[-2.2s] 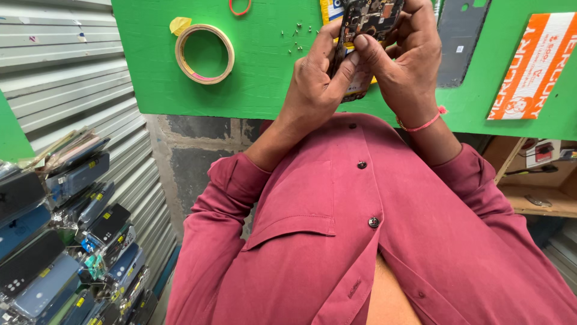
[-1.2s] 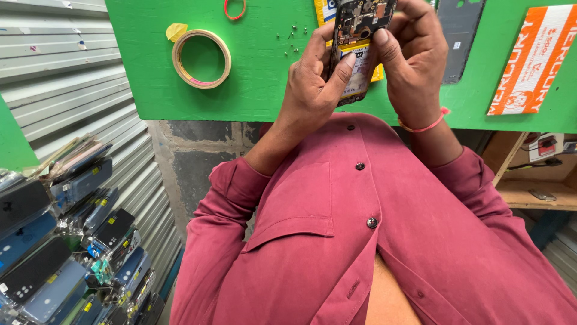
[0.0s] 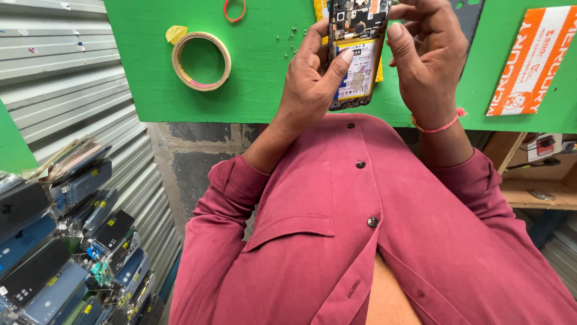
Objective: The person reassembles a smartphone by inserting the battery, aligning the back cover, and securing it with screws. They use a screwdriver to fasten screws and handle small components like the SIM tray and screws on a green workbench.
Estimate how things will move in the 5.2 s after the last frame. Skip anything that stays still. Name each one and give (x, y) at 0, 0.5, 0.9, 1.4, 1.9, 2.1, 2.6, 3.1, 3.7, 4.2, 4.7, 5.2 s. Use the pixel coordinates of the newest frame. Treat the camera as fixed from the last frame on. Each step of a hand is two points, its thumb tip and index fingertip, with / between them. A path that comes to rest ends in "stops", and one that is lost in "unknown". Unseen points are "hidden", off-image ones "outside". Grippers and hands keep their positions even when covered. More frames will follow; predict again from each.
opened smartphone with exposed battery: (356, 50) (360, 46) (359, 48) (359, 50) (355, 48) (355, 47) (371, 44) (375, 101) (388, 118) (380, 137) (370, 155) (336, 102)
left hand: (350, 55)/(345, 18) (352, 61)/(346, 21) (354, 61)/(350, 26) (354, 58)/(349, 22) (341, 46)/(345, 18) (343, 47)/(348, 32) (358, 91)/(339, 21) (358, 113)/(389, 47) (387, 123)/(403, 109) (401, 147)/(414, 145) (394, 159)/(406, 144) (367, 119)/(363, 99)
right hand: (391, 28)/(405, 5) (378, 32)/(395, 12) (381, 23)/(393, 1) (375, 30)/(388, 1) (376, 52)/(379, 20) (376, 55)/(379, 22) (396, 44)/(395, 18) (393, 84)/(362, 78) (401, 91)/(407, 73) (393, 102)/(389, 89) (377, 109)/(379, 89) (381, 120)/(385, 87)

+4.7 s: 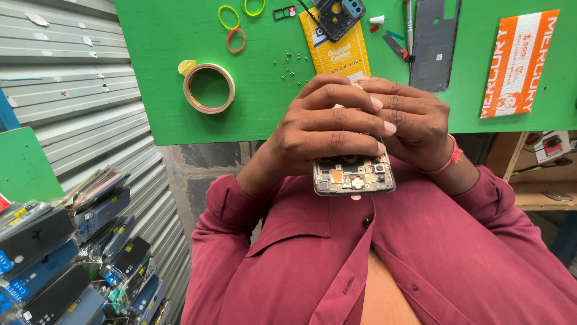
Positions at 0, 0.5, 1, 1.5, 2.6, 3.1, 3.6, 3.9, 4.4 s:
opened smartphone with exposed battery: (354, 161) (319, 116) (320, 108) (317, 110) (319, 109) (318, 107) (315, 110) stops
left hand: (375, 162)/(381, 147) (347, 128)/(342, 111) (343, 124)/(339, 108) (342, 125)/(339, 109) (340, 119)/(336, 106) (337, 116)/(334, 100) (334, 118)/(331, 103) stops
right hand: (359, 120)/(358, 102) (363, 130)/(363, 100) (362, 116)/(358, 108) (357, 119)/(356, 109) (355, 112)/(352, 105) (352, 108)/(350, 103) (349, 112)/(345, 107) stops

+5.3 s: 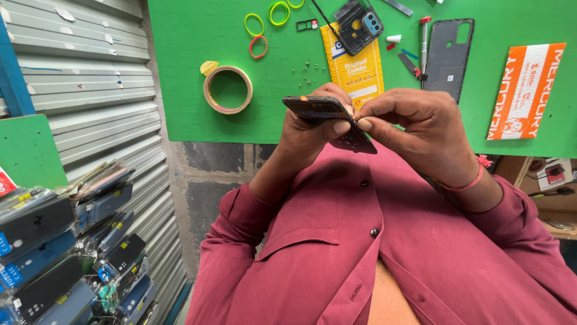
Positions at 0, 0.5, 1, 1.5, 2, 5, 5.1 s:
opened smartphone with exposed battery: (330, 117) (326, 118) (322, 122) (323, 105) (325, 80) (351, 63) (353, 70)
left hand: (347, 126)/(346, 115) (346, 124)/(346, 113) (345, 127)/(343, 116) (339, 104)/(343, 78) (327, 108)/(334, 87) unknown
right hand: (363, 122)/(361, 117) (363, 121)/(363, 117) (360, 122)/(360, 118) (353, 127)/(353, 105) (348, 99)/(343, 80) (370, 69)/(378, 59) (368, 61)/(377, 52)

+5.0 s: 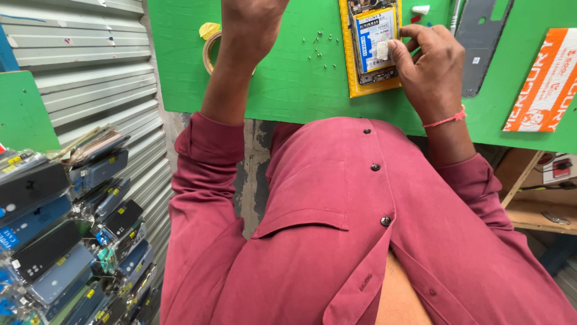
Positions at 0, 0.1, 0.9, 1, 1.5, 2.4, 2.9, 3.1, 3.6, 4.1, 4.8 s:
black inner frame with camera cover: hidden hidden (325, 17) (329, 17) (396, 13) hidden hidden hidden hidden hidden hidden
small black speaker cover: hidden hidden hidden hidden (348, 7) (384, 69) (379, 71) (377, 72) (379, 69) stops
right hand: (393, 41)/(403, 30) (393, 31)/(404, 21) (351, 2)/outside outside outside/(355, 5) (399, 61)/(404, 51) (389, 67)/(397, 58) (390, 68)/(397, 63) (388, 66)/(402, 59) (407, 53)/(409, 52) (402, 57)/(406, 55)

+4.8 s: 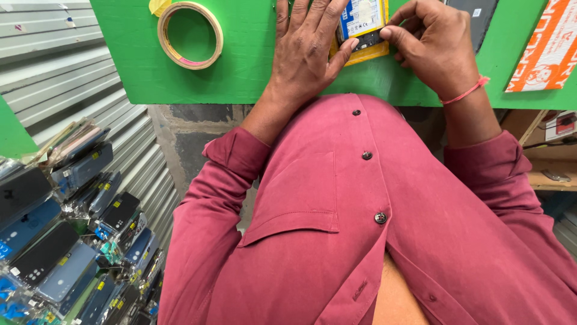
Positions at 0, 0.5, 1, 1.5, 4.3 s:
small black speaker cover: (367, 42) (365, 42) (370, 39) (353, 47) (353, 47)
left hand: (356, 40)/outside (355, 41)/outside (355, 40)/outside (345, 33)/outside outside
right hand: (390, 27)/(395, 24) (383, 32)/(394, 28) (393, 25)/(395, 22) (392, 26)/(394, 24) (401, 1)/outside

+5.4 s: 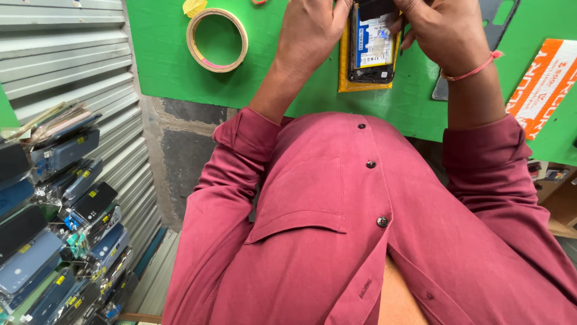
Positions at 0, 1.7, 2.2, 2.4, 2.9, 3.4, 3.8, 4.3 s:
right hand: outside/(391, 6) (408, 6)/(412, 28) outside/(414, 16) outside/(417, 7) (415, 32)/(412, 12) (393, 73)/(408, 20) (391, 78)/(405, 19) (390, 77)/(404, 33)

